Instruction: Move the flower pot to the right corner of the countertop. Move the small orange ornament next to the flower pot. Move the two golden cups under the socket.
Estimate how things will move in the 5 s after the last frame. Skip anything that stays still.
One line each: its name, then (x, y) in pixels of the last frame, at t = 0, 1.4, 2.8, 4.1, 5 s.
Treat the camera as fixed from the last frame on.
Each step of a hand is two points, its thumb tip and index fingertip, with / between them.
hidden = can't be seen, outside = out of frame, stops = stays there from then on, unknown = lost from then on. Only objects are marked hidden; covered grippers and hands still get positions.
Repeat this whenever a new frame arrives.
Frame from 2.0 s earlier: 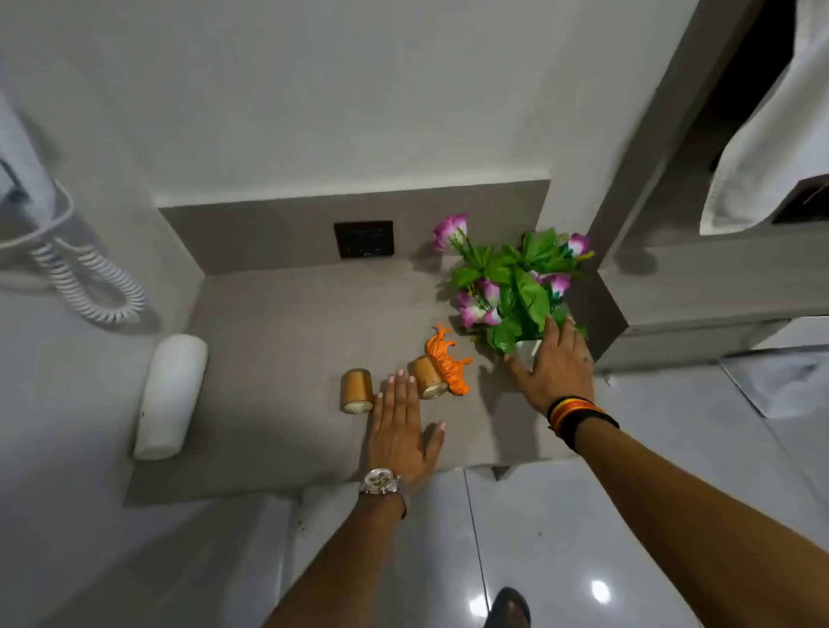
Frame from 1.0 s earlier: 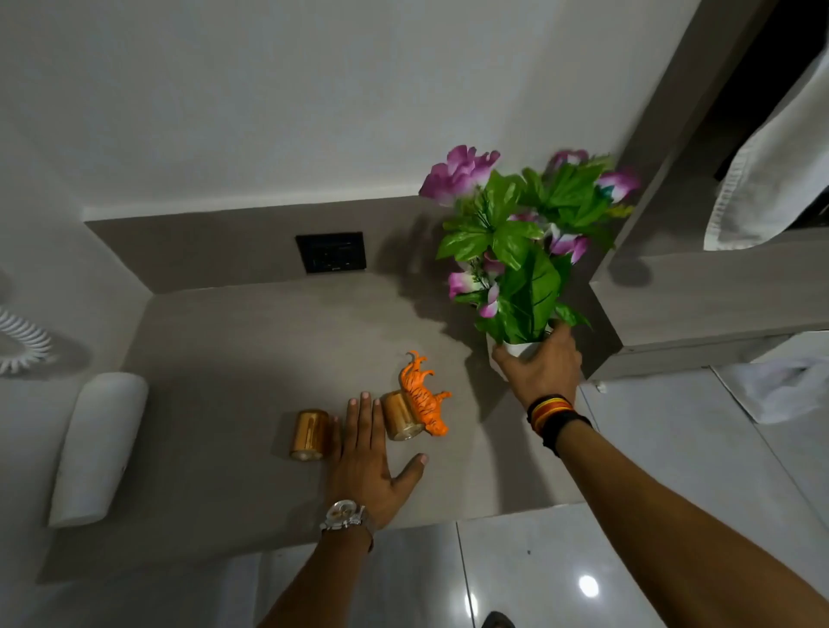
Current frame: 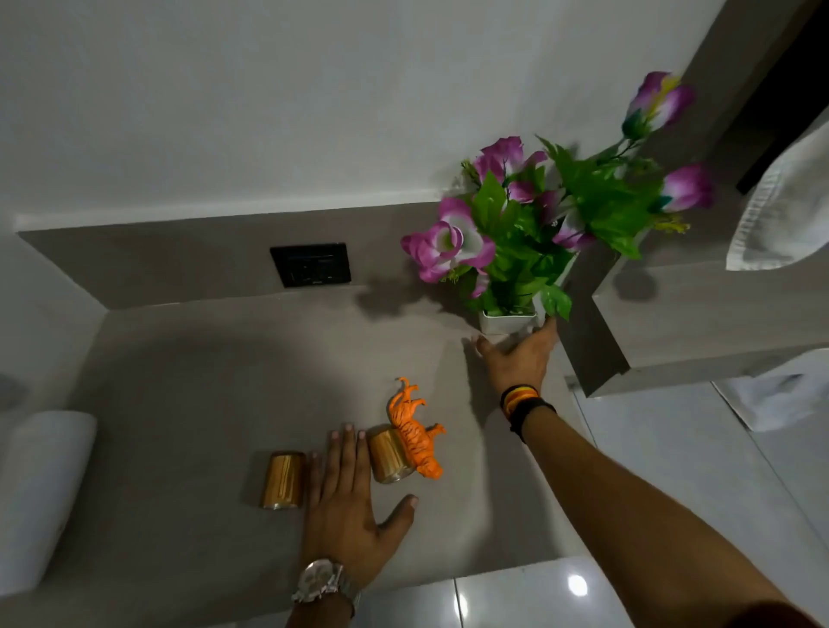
small orange tiger ornament: (414, 431) (443, 322) stops
golden candle cup: (390, 454) (390, 454) (380, 446) (362, 298) (362, 298)
golden candle cup: (285, 479) (285, 479) (285, 479) (285, 479) (296, 344)
left hand: (411, 498)/(359, 434) (411, 496)/(360, 433) (280, 511)/(232, 446) (285, 496)/(240, 412) (283, 487)/(240, 411)
right hand: (474, 336)/(542, 315) (450, 345)/(447, 347) (360, 469)/(393, 442) (279, 398)/(307, 379) (268, 359)/(293, 336)

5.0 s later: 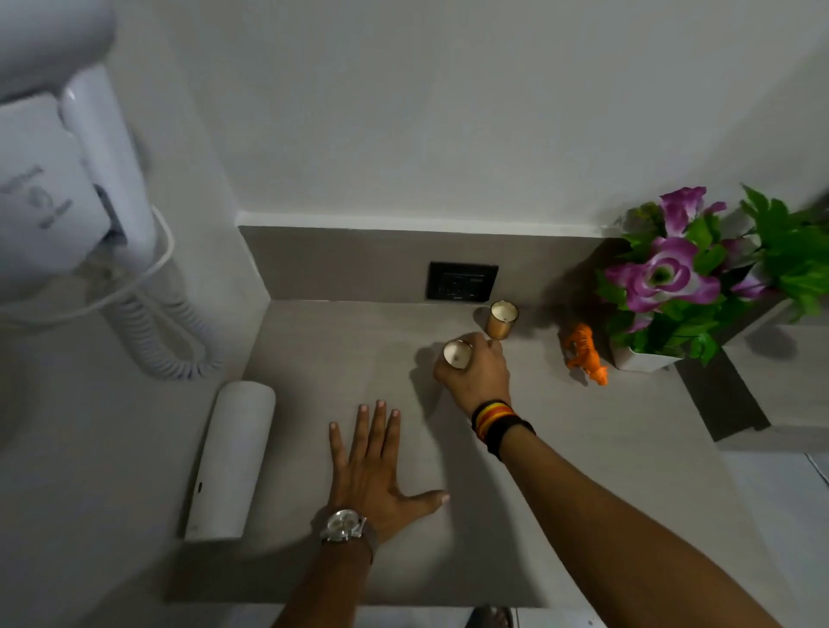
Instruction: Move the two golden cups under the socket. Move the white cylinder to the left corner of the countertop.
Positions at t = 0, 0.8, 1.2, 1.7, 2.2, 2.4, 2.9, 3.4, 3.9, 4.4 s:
golden candle cup: (456, 357) (425, 316) stops
white cylindrical air freshener: (232, 458) (232, 458) (232, 458) (241, 438) (272, 424) (278, 401) (309, 296) (312, 291) (271, 273) (274, 278)
left hand: (446, 492)/(395, 412) (435, 471)/(389, 408) (314, 514)/(268, 475) (269, 467)/(213, 462) (323, 460)/(271, 472) (308, 429)/(249, 433) (334, 276)/(254, 270) (354, 320)/(304, 316) (322, 302)/(266, 310) (366, 451)/(343, 416)
right hand: (436, 368)/(456, 349) (433, 390)/(447, 365) (410, 500)/(435, 450) (412, 490)/(434, 441) (384, 442)/(406, 400) stops

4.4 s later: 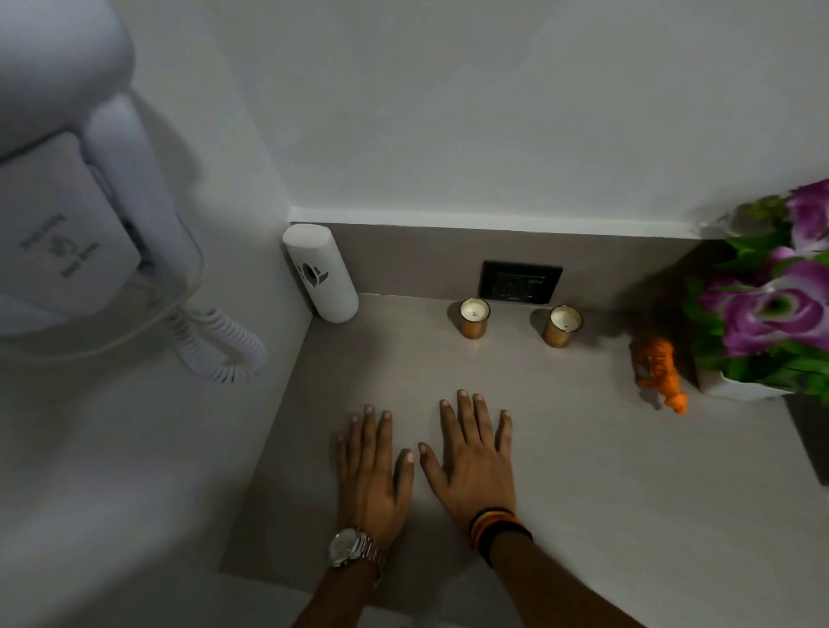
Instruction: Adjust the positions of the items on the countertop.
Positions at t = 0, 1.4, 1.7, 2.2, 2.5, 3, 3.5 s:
white pot with purple flowers: (769, 324) (769, 324) (769, 324) (769, 324) (769, 324) (769, 324) (822, 308)
left hand: (404, 451)/(384, 413) (413, 460)/(401, 413) (412, 458)/(401, 412) (414, 455)/(402, 411) (415, 457)/(401, 414) stops
right hand: (425, 444)/(448, 401) (542, 350)/(583, 341) (545, 327)/(569, 317) (580, 398)/(610, 382) (655, 387)/(695, 387) (662, 377)/(679, 381) (714, 370)/(789, 370)

